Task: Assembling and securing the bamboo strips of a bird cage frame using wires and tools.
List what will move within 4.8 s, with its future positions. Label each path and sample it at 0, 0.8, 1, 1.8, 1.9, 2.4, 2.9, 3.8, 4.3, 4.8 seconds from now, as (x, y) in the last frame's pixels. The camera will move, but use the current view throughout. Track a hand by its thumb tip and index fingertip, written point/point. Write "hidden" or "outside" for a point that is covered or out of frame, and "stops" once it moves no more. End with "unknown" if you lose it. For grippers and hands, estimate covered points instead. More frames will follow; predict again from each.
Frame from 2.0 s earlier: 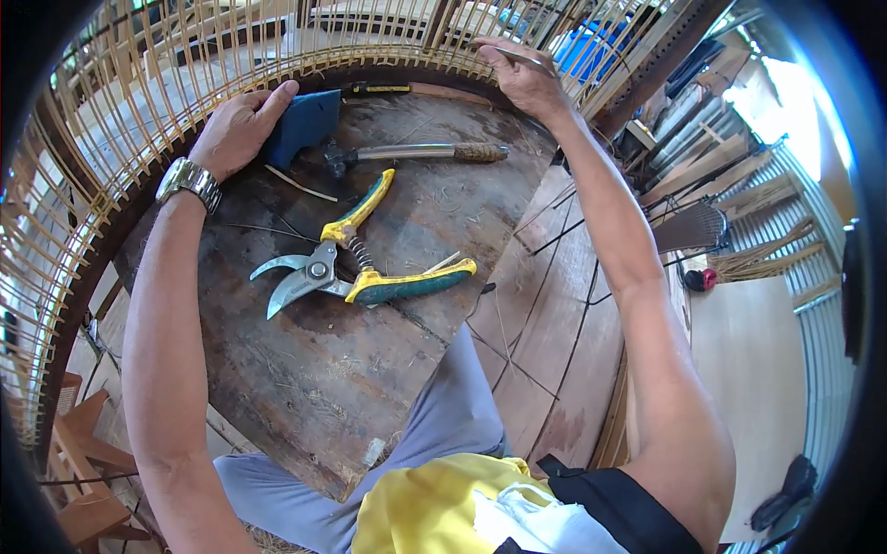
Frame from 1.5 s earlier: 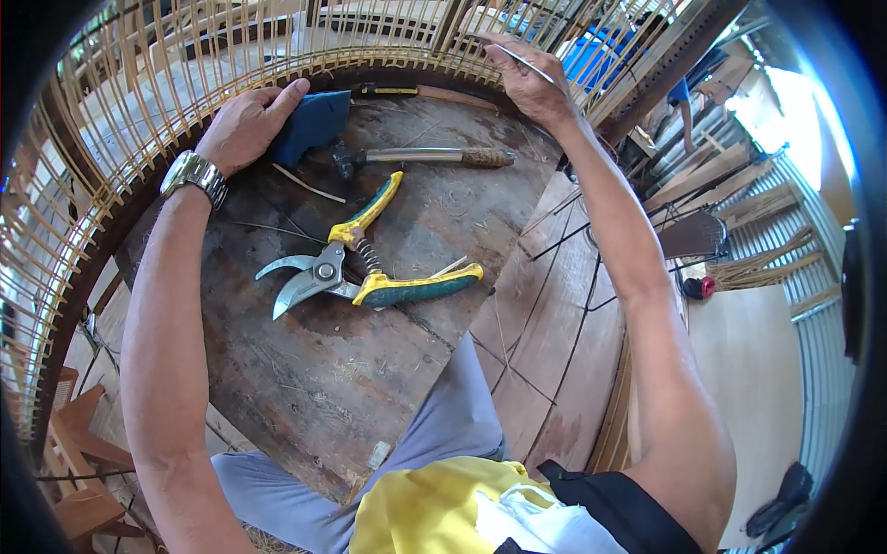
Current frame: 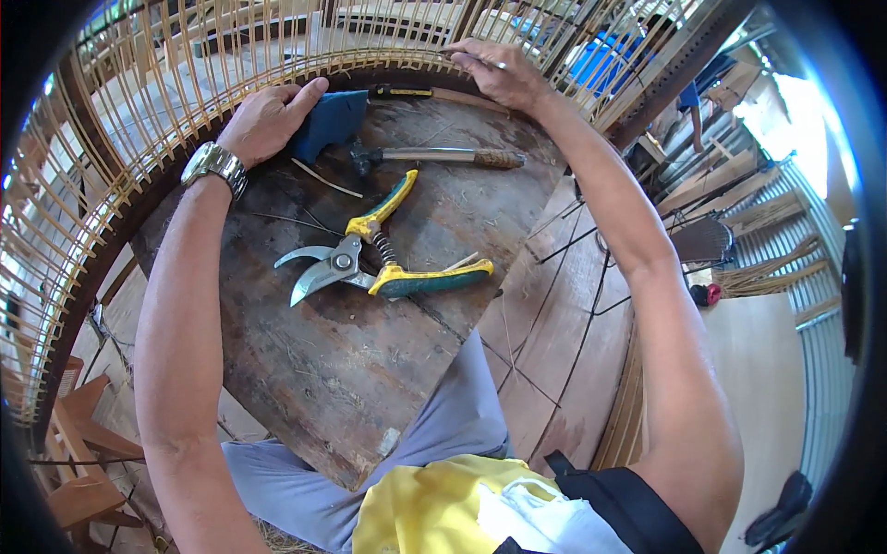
flat pointed metal blade: (482, 61) (591, 98) (569, 93) (564, 78) (562, 83) (568, 84) (550, 117) (581, 92) (590, 98) (583, 92)
right hand: (453, 59)/(447, 49) (561, 81)/(555, 71) (542, 84)/(539, 74) (535, 72)/(530, 67) (540, 76)/(534, 67) (541, 80)/(534, 72) (533, 91)/(529, 81) (553, 89)/(548, 83) (565, 91)/(558, 85) (555, 91)/(550, 84)

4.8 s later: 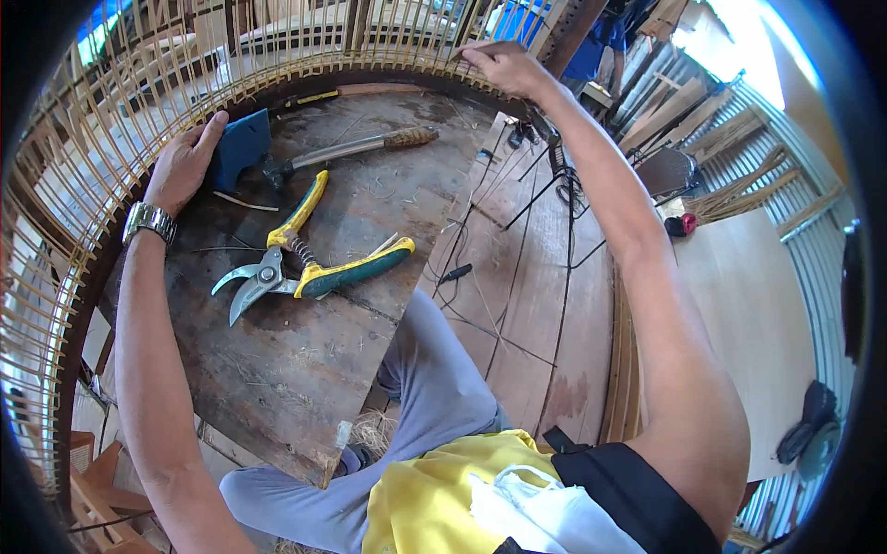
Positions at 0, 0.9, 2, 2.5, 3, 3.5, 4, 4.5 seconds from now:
flat pointed metal blade: (493, 50) (504, 54) (536, 63) (530, 59) (509, 91) (539, 78) (558, 77) (551, 84)
right hand: (463, 56)/(459, 52) (475, 60)/(472, 53) (508, 60)/(504, 58) (500, 62)/(499, 58) (492, 80)/(491, 68) (510, 78)/(506, 72) (530, 75)/(526, 70) (527, 80)/(524, 75)

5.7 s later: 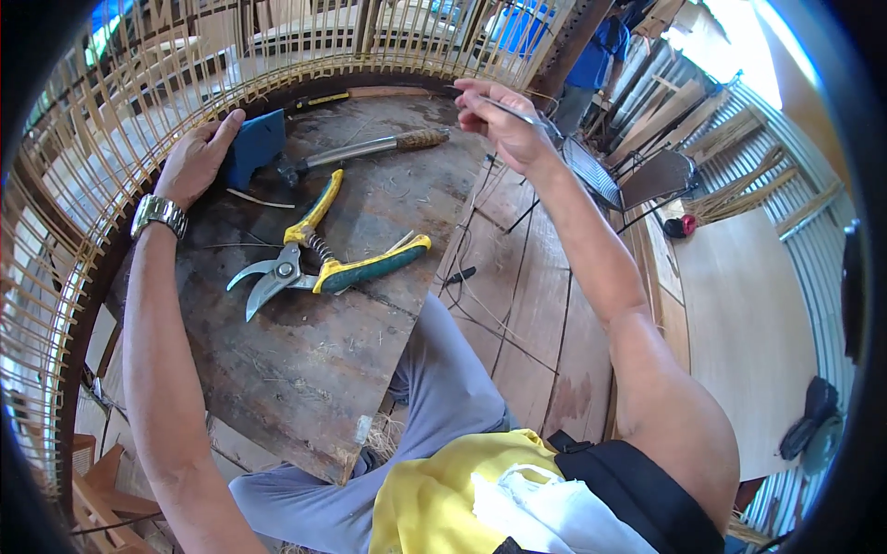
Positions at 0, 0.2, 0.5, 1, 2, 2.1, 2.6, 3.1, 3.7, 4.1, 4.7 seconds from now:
flat pointed metal blade: (510, 111) (496, 93) (492, 106) (490, 108) (531, 46) (530, 66) (557, 62) (474, 71) (472, 63) (447, 25) (400, 32)
right hand: (474, 87)/(458, 82) (480, 76)/(463, 86) (513, 87)/(500, 94) (523, 128)/(515, 123) (547, 65)/(543, 53) (546, 81)/(542, 70) (573, 85)/(570, 72) (498, 67)/(495, 58) (497, 59)/(491, 54) (462, 45)/(456, 38) (430, 46)/(422, 39)

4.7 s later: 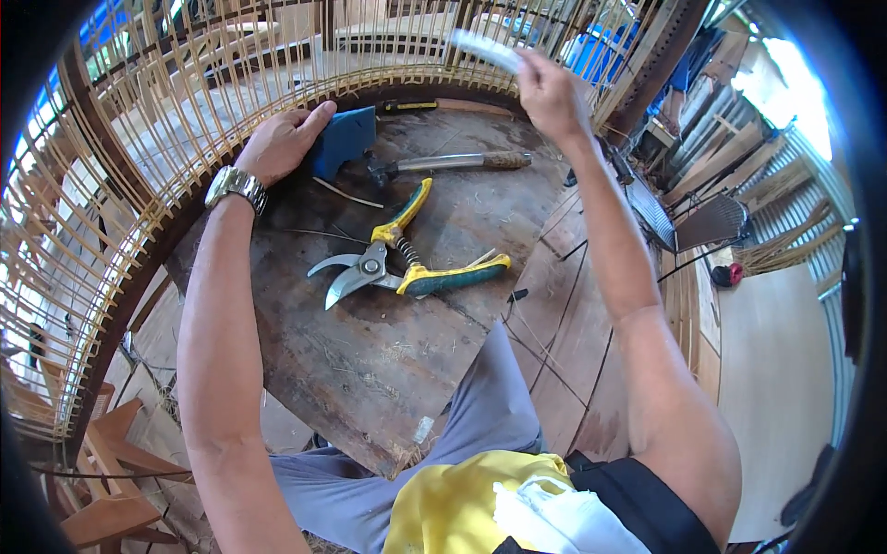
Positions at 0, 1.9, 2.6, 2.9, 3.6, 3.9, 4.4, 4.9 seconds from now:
flat pointed metal blade: (491, 51) (458, 35) (401, 66) (390, 69) (375, 44) (335, 73) (368, 11) (363, 31)
left hand: (335, 106)/(312, 131) (338, 108)/(313, 131) (339, 108)/(315, 134) (337, 107)/(312, 135) (345, 97)/(328, 120) (364, 97)/(353, 97) (363, 104)/(331, 105) (249, 140)/(226, 130)
right hand: (519, 69)/(511, 61) (486, 54)/(477, 43) (445, 49)/(435, 41) (439, 53)/(431, 39) (408, 35)/(397, 20) (376, 49)/(362, 35) (367, 26)/(356, 14) (377, 10)/(364, 5)

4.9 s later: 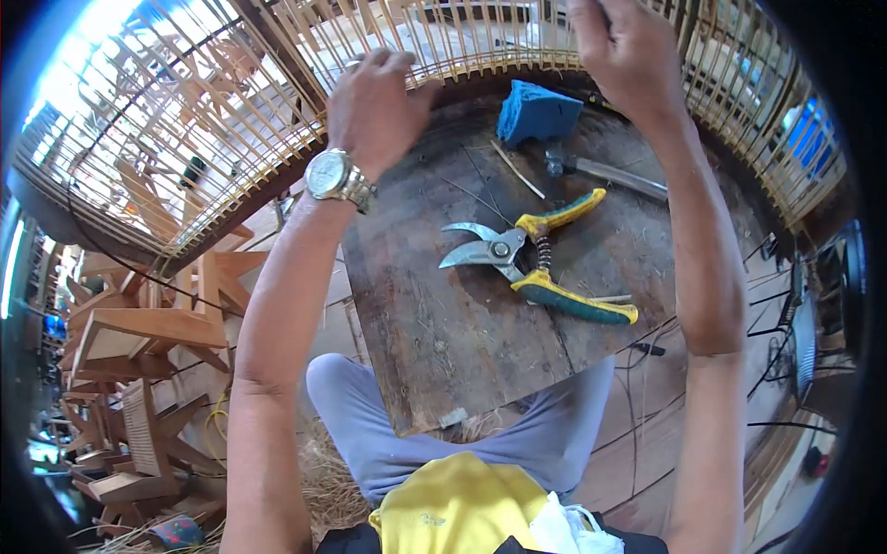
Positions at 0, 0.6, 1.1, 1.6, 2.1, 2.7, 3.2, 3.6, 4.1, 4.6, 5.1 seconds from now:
flat pointed metal blade: (563, 10) (550, 38) (512, 70) (516, 60) (521, 39) (490, 59) (493, 59) (532, 42) (517, 51) (534, 35) (431, 70)
left hand: (439, 84)/(418, 68) (425, 81)/(427, 63) (429, 77)/(420, 65) (430, 78)/(421, 68) (420, 76)/(419, 51) (417, 75)/(416, 50) (421, 74)/(426, 53) (426, 81)/(442, 60) (423, 85)/(443, 59) (436, 117)/(430, 79) (353, 129)/(333, 97)
right hand: outside (575, 22)/(580, 27) (484, 81)/(487, 75) (512, 37)/(510, 46) (508, 43)/(493, 31) (472, 67)/(461, 51) (486, 57)/(466, 52) (531, 28)/(511, 28) (509, 44)/(498, 36) (519, 37)/(501, 23) (414, 81)/(397, 73)

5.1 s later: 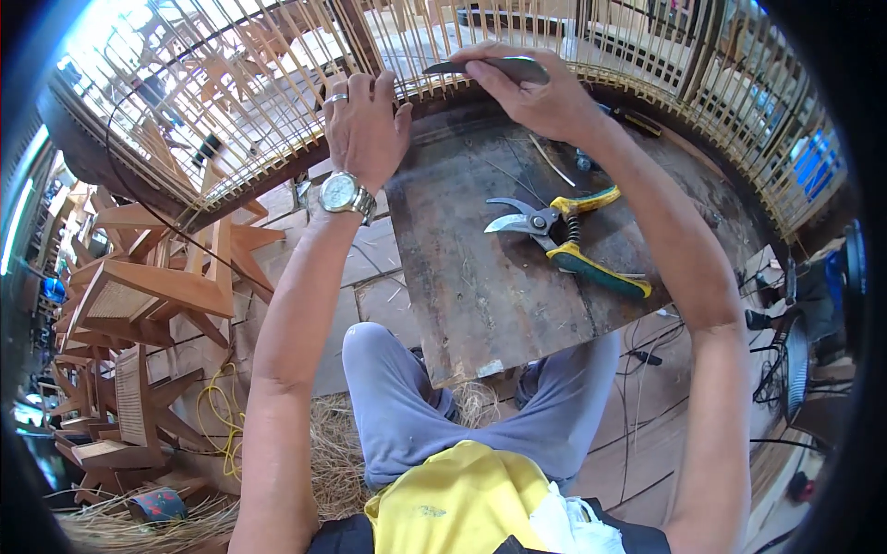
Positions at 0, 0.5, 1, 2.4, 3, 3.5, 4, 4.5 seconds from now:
flat pointed metal blade: (488, 66) (472, 55) (483, 126) (478, 156) (476, 157) (474, 159) (475, 158) (480, 148)
left hand: (403, 110)/(389, 78) (412, 125)/(388, 90) (346, 151)/(310, 124) (160, 293)/(158, 296) (192, 216)/(178, 216) (193, 219)/(187, 215) (184, 214)/(174, 216) (176, 224)/(190, 236)
right hand: (473, 73)/(457, 64) (454, 59)/(439, 49) (498, 108)/(481, 101) (512, 171)/(504, 146) (511, 171)/(503, 146) (510, 171)/(501, 146) (511, 169)/(501, 146) (513, 159)/(506, 139)

